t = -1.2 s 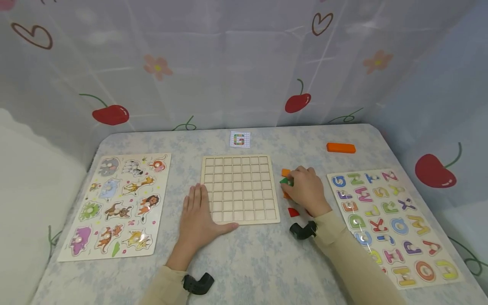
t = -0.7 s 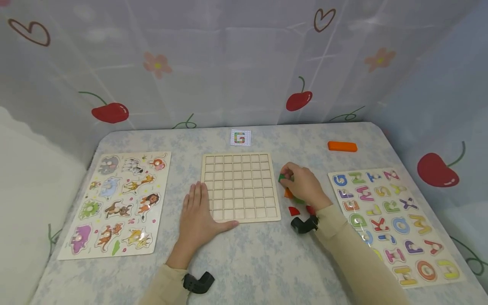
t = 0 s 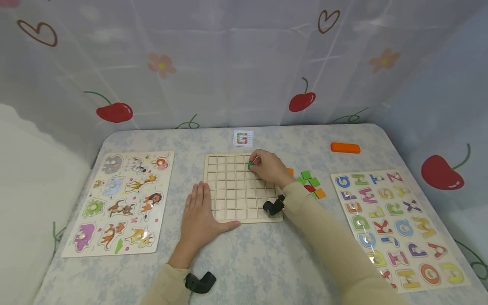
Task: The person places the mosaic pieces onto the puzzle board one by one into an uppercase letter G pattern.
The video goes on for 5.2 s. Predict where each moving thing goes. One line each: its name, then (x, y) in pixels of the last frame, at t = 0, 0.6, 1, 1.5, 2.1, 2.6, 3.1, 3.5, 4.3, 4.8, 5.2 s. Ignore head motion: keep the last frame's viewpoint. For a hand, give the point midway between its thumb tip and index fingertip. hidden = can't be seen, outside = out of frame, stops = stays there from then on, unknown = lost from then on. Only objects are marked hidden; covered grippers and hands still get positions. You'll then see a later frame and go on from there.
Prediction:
orange square tile: (291, 172) (291, 172) (290, 171) (290, 171) (268, 164) (240, 166) stops
right hand: (253, 165) (249, 170) (275, 167) (289, 172) (269, 164) (242, 166) (240, 166) (240, 169) (295, 170) (309, 177) (303, 169)

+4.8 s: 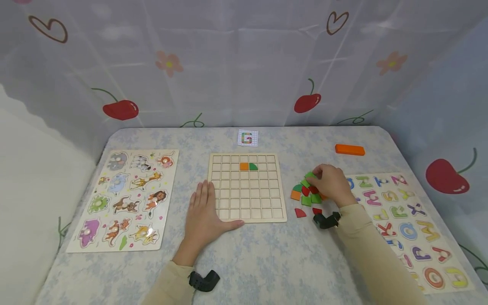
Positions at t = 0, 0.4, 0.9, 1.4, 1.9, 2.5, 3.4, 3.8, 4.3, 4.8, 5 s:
light green square tile: (310, 176) (305, 171) (260, 164) (235, 166) stops
dark green quarter-circle tile: (297, 188) (297, 188) (297, 188) (297, 188) (297, 188) (297, 188) (297, 188) (298, 187) (281, 176) (244, 166) (233, 166)
right hand: (313, 178) (308, 170) (263, 165) (238, 166) (236, 166) (253, 170) (300, 189) (300, 189) (284, 176) (244, 165) (235, 165)

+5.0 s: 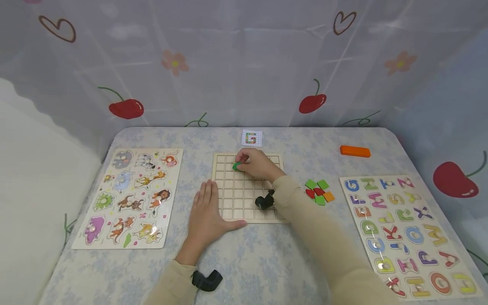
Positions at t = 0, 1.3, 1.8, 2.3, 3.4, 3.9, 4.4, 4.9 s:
light green square tile: (311, 184) (311, 184) (311, 184) (311, 184) (289, 177) (263, 177) (237, 175) (228, 173)
right hand: (239, 165) (247, 168) (300, 173) (314, 185) (292, 178) (265, 176) (239, 173) (231, 173)

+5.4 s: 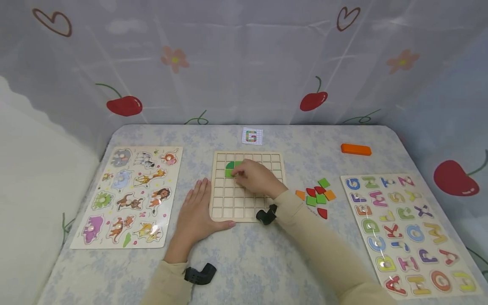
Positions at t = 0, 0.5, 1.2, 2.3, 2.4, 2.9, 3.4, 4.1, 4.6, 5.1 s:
orange square tile: (300, 195) (301, 194) (301, 194) (230, 182) stops
light green square tile: (323, 182) (323, 182) (323, 182) (323, 182) (323, 182) (323, 182) (323, 182) (324, 180) (321, 181) (290, 177)
right hand: (236, 177) (286, 187) (300, 194) (231, 182) (230, 181) (229, 182) (251, 180) (323, 180) (323, 181) (292, 175)

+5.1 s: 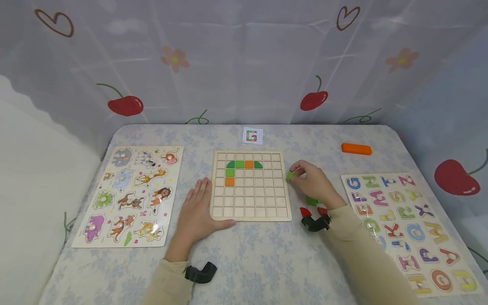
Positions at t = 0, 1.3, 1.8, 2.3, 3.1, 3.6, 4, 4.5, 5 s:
light green square tile: (291, 176) (228, 189) stops
right hand: (292, 175) (230, 190) (231, 193) (257, 196) (305, 216) (308, 216) stops

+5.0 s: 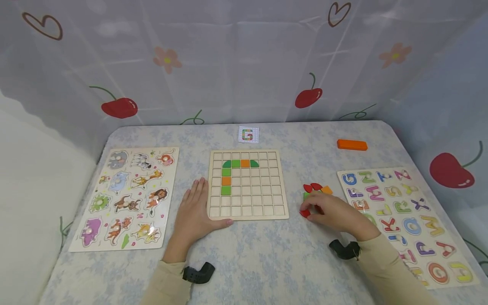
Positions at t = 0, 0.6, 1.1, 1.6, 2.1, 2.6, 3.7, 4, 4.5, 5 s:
red quarter-circle tile: (305, 213) (284, 201) (236, 197) (226, 198) stops
light green square tile: (307, 196) (307, 196) (307, 196) (307, 196) (307, 196) (307, 196) (308, 197) (309, 196) (304, 196) (258, 195)
right hand: (307, 217) (284, 204) (237, 201) (227, 202) (228, 203) (242, 200) (310, 198) (308, 199) (305, 198) (258, 197)

